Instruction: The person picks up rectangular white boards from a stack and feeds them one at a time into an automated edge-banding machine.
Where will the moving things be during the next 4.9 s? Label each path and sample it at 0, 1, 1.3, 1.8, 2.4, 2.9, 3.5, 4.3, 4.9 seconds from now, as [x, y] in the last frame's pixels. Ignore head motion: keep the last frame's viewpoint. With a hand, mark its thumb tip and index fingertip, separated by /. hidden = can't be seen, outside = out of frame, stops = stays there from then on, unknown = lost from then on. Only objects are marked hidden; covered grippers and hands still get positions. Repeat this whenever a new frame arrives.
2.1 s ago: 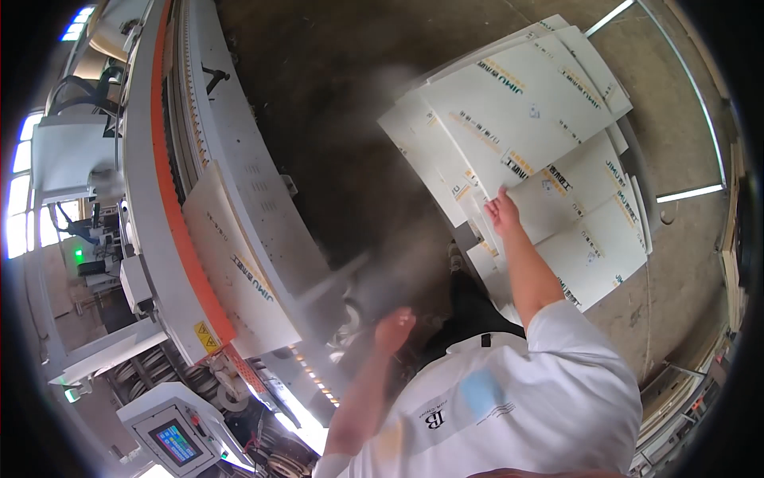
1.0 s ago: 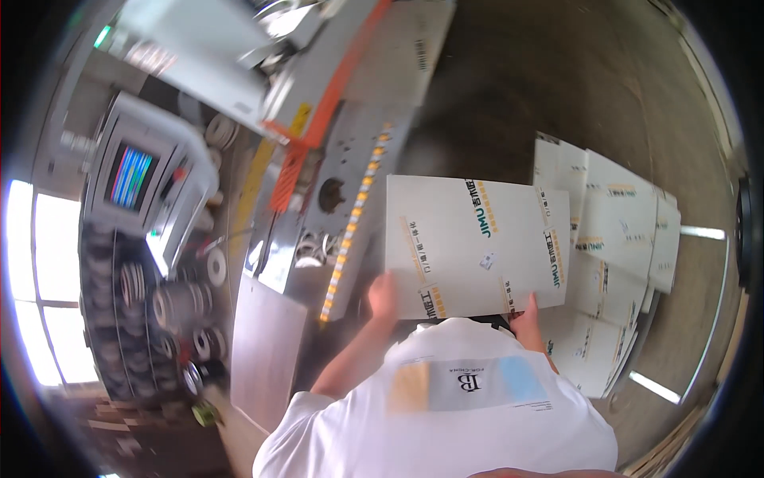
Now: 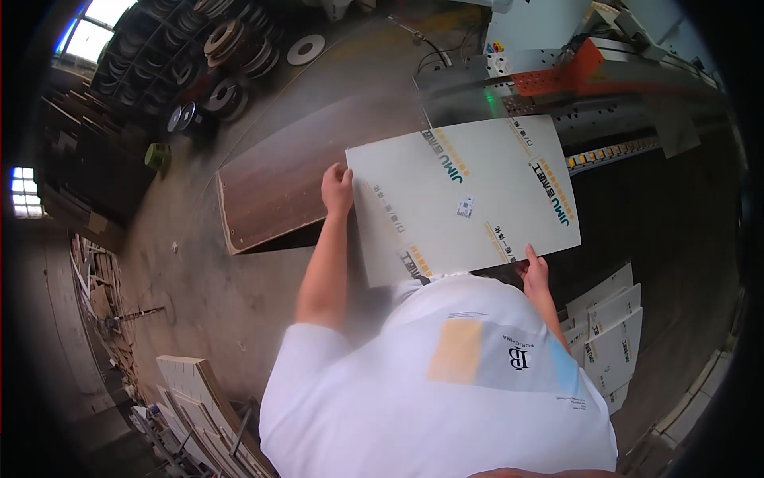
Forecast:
white rectangular board with JIMU print: [463, 197] [460, 190] [469, 150] [489, 143] [549, 123] [679, 117] stops
white squarish board with JIMU print: hidden hidden hidden hidden hidden [600, 334] [602, 333] [587, 297] [557, 241]
left hand: [349, 170]/[342, 165] [374, 286]/[364, 249] [385, 255]/[375, 219] [410, 244]/[400, 208] [454, 207]/[447, 168] [479, 215]/[493, 203] [475, 221]/[477, 216] [548, 251]/[535, 248] [472, 210]/[466, 221]
right hand: [528, 246]/[524, 249] [521, 233]/[516, 238] [517, 213]/[512, 211] [540, 204]/[533, 201] [516, 239]/[510, 238] [510, 307]/[501, 308] [556, 324]/[549, 316] [515, 316]/[508, 301] [527, 320]/[516, 311]

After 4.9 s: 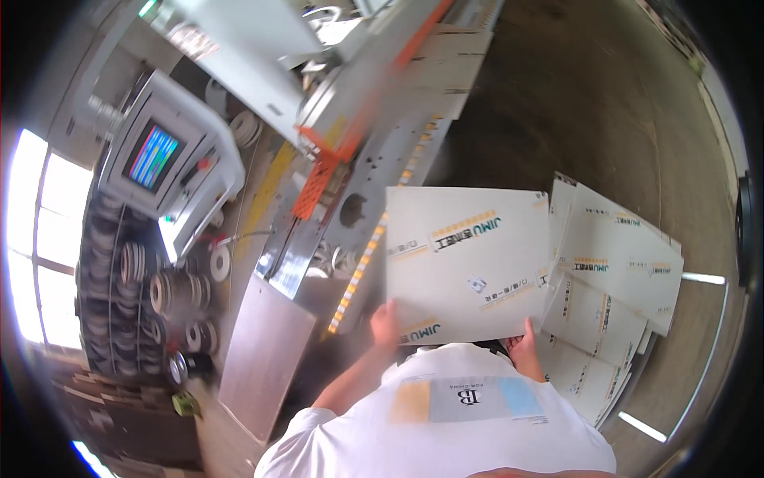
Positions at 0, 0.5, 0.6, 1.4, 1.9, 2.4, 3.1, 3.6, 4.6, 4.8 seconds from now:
white squarish board with JIMU print: [468, 263] [375, 299] [367, 302] [372, 296] [395, 288] [360, 297] [359, 252] [374, 217] [464, 59] [464, 59]
long white board with JIMU print: [621, 245] [621, 245] [621, 245] [621, 245] [621, 245] [621, 245] [621, 245] [621, 245] [608, 240] [602, 240]
left hand: [393, 303]/[400, 310] [353, 354]/[362, 357] [343, 355]/[341, 355] [290, 292]/[290, 290] [267, 301]/[270, 305] [373, 384]/[376, 385] [385, 333]/[391, 334] [390, 298]/[395, 302] [400, 320]/[400, 318] [398, 321]/[397, 321]
right hand: [529, 318]/[517, 318] [475, 294]/[477, 296] [467, 295]/[469, 297] [472, 291]/[474, 292] [475, 294]/[478, 294] [443, 310]/[448, 316] [410, 301]/[416, 311] [419, 257]/[420, 266] [544, 263]/[535, 264] [542, 259]/[536, 261]

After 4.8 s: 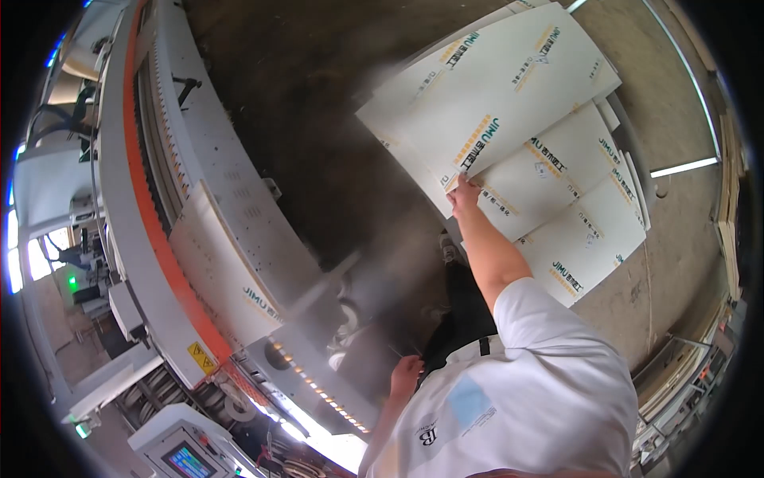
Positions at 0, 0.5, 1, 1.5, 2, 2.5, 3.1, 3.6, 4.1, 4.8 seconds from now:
long white board with JIMU print: [489, 102] [497, 132] [482, 215] [429, 340] [386, 413] [374, 450] [362, 441] [351, 410] [334, 413] [291, 382]
left hand: [419, 362]/[420, 358] [412, 279]/[413, 270] [400, 311]/[402, 305] [380, 376]/[397, 374] [430, 414]/[436, 405] [459, 426]/[461, 420] [455, 423]/[459, 415] [435, 406]/[441, 398] [410, 388]/[417, 379] [436, 376]/[432, 372]
right hand: [462, 172]/[460, 176] [465, 241]/[458, 240] [527, 228]/[517, 231] [536, 219]/[525, 213] [463, 259]/[450, 257] [413, 351]/[426, 348] [393, 339]/[409, 337] [365, 301]/[381, 300] [489, 284]/[499, 282] [509, 324]/[512, 324]

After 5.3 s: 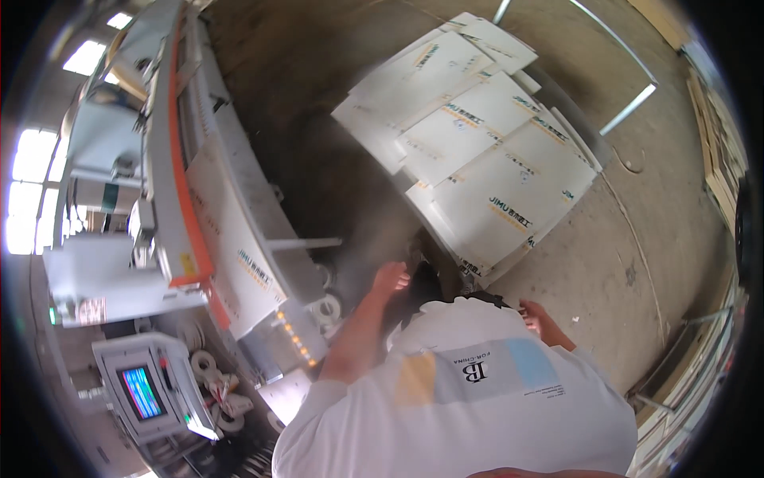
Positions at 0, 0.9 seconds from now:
white printed board with small sticker: [466, 129] [443, 124]
left hand: [402, 265]/[405, 268] [421, 179]/[417, 177]
right hand: [519, 299]/[517, 308] [473, 336]/[475, 335]

